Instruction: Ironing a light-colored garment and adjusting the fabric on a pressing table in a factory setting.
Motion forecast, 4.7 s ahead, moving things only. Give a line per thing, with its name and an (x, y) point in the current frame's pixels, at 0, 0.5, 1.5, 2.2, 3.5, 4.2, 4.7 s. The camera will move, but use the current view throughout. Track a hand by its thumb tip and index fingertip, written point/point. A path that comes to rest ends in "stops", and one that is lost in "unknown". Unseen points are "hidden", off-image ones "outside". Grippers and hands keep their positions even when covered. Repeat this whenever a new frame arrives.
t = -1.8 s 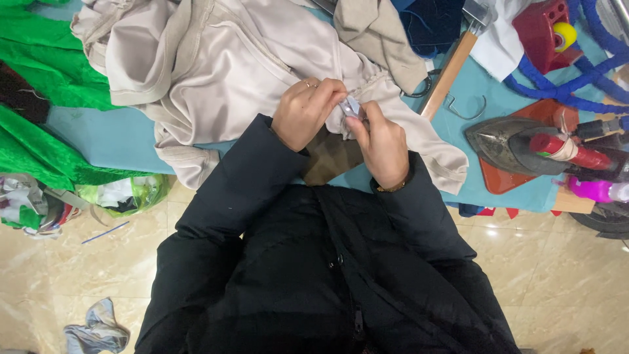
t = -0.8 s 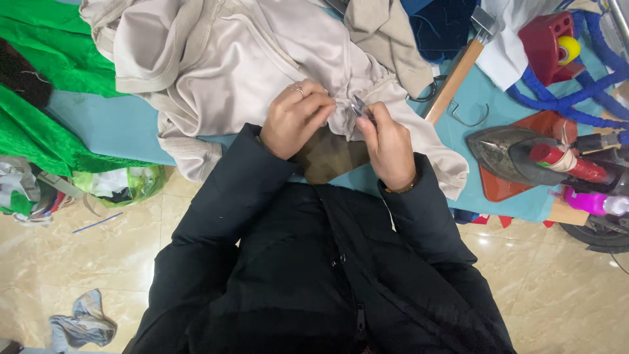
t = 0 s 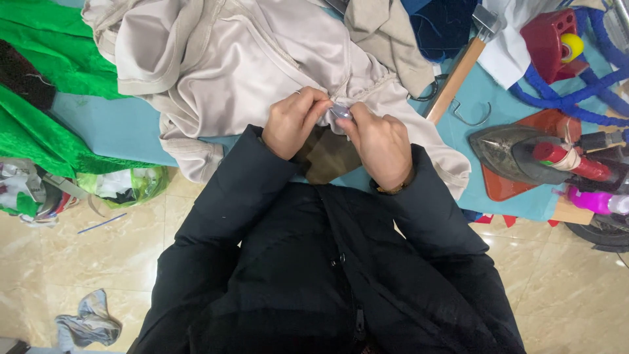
metal thread snips: (341, 113) (335, 114) (337, 115) (325, 115) (372, 91) (414, 87) (397, 120)
left hand: (329, 101)/(327, 104) (324, 97)/(321, 104) (322, 88)/(315, 96) (320, 86)/(313, 91) (333, 101)/(339, 92) (327, 93)/(329, 97) (331, 95)/(331, 91)
right hand: (341, 122)/(357, 123) (335, 125)/(350, 123) (338, 126)/(352, 121) (321, 123)/(341, 119) (345, 88)/(349, 86) (398, 79)/(393, 75) (369, 110)/(375, 113)

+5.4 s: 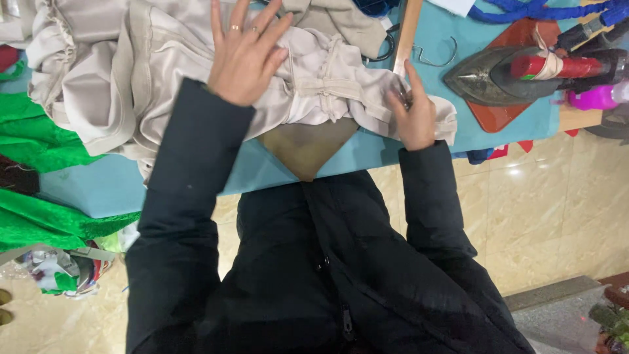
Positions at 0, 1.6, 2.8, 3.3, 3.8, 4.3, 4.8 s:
light beige satin garment: (201, 71) (247, 91) (209, 69) (210, 70) (212, 61) stops
metal thread snips: (404, 95) hidden (435, 29) (435, 29) (435, 29) (435, 29) (413, 35)
right hand: (390, 95)/(404, 68) (434, 103)/(430, 102) (309, 5)/(328, 14) (377, 58)/(367, 52) (378, 82)/(382, 86) (402, 51)/(401, 62) (438, 31)/(442, 9)

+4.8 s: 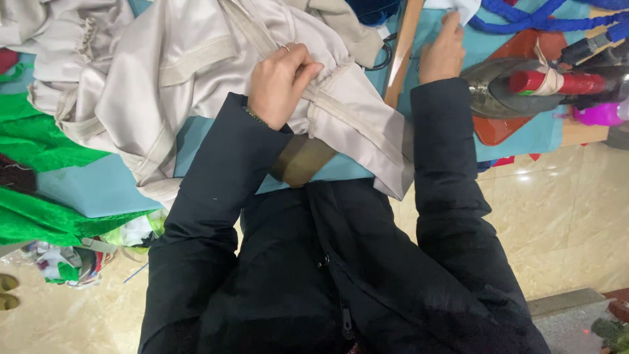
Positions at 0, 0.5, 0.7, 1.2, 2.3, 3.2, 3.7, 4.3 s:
metal thread snips: (409, 52) (379, 60) (361, 56) (358, 56) (347, 71) (330, 100) (390, 80) (335, 96)
left hand: (319, 65)/(304, 72) (321, 60)/(303, 65) (313, 76)/(299, 81) (294, 82)/(292, 88) (306, 80)/(302, 88) (298, 73)/(294, 81) (223, 182)/(220, 190) (308, 157)/(301, 129)
right hand: (437, 46)/(441, 25) (393, 69)/(399, 57) (379, 61)/(379, 44) (348, 58)/(349, 42) (326, 64)/(331, 61) (316, 103)/(330, 96) (379, 74)/(384, 71) (321, 96)/(334, 91)

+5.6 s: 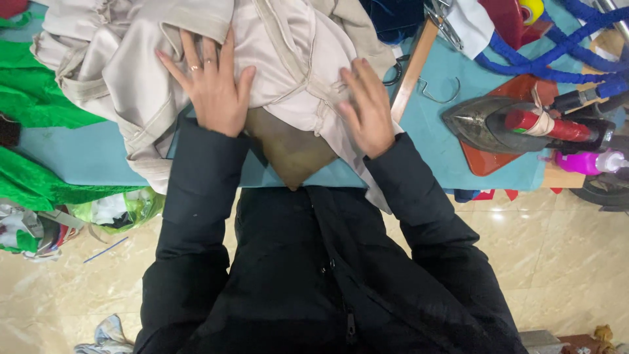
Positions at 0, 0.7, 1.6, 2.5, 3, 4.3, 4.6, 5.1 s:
light beige satin garment: (246, 54) (217, 60) (213, 57) (209, 57) (204, 57) (208, 67) stops
metal thread snips: (444, 28) (444, 28) (437, 21) (310, 43) (355, 38) (336, 84) (323, 76) (348, 73)
left hand: (258, 66)/(233, 28) (302, 100)/(293, 64) (289, 24)/(285, 30) (288, 26)/(284, 36) (260, 33)/(269, 41) (303, 64)/(300, 64) (300, 60)/(298, 67) (282, 75)/(285, 82)
right hand: (340, 100)/(342, 69) (339, 31)/(340, 38) (429, 28)/(443, 15) (303, 54)/(316, 43) (345, 41)/(349, 40) (330, 94)/(337, 85) (321, 84)/(331, 77) (341, 78)/(349, 72)

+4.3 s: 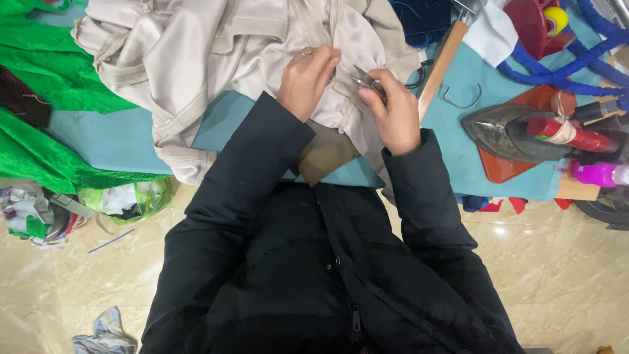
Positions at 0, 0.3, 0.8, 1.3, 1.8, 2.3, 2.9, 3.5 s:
metal thread snips: (367, 81) (354, 73) (378, 71) (369, 86) (346, 99) (338, 96) (361, 93) (354, 91)
left hand: (337, 59)/(334, 59) (334, 55)/(331, 62) (317, 68)/(319, 75) (335, 80)/(332, 83) (325, 90)/(320, 94) (325, 94)/(322, 96) (320, 89)/(317, 89) (271, 111)/(272, 114)
right hand: (360, 89)/(367, 82) (351, 80)/(360, 74) (371, 75)/(378, 70) (363, 92)/(366, 84) (341, 109)/(353, 94) (338, 105)/(348, 97) (356, 102)/(369, 90) (351, 99)/(362, 88)

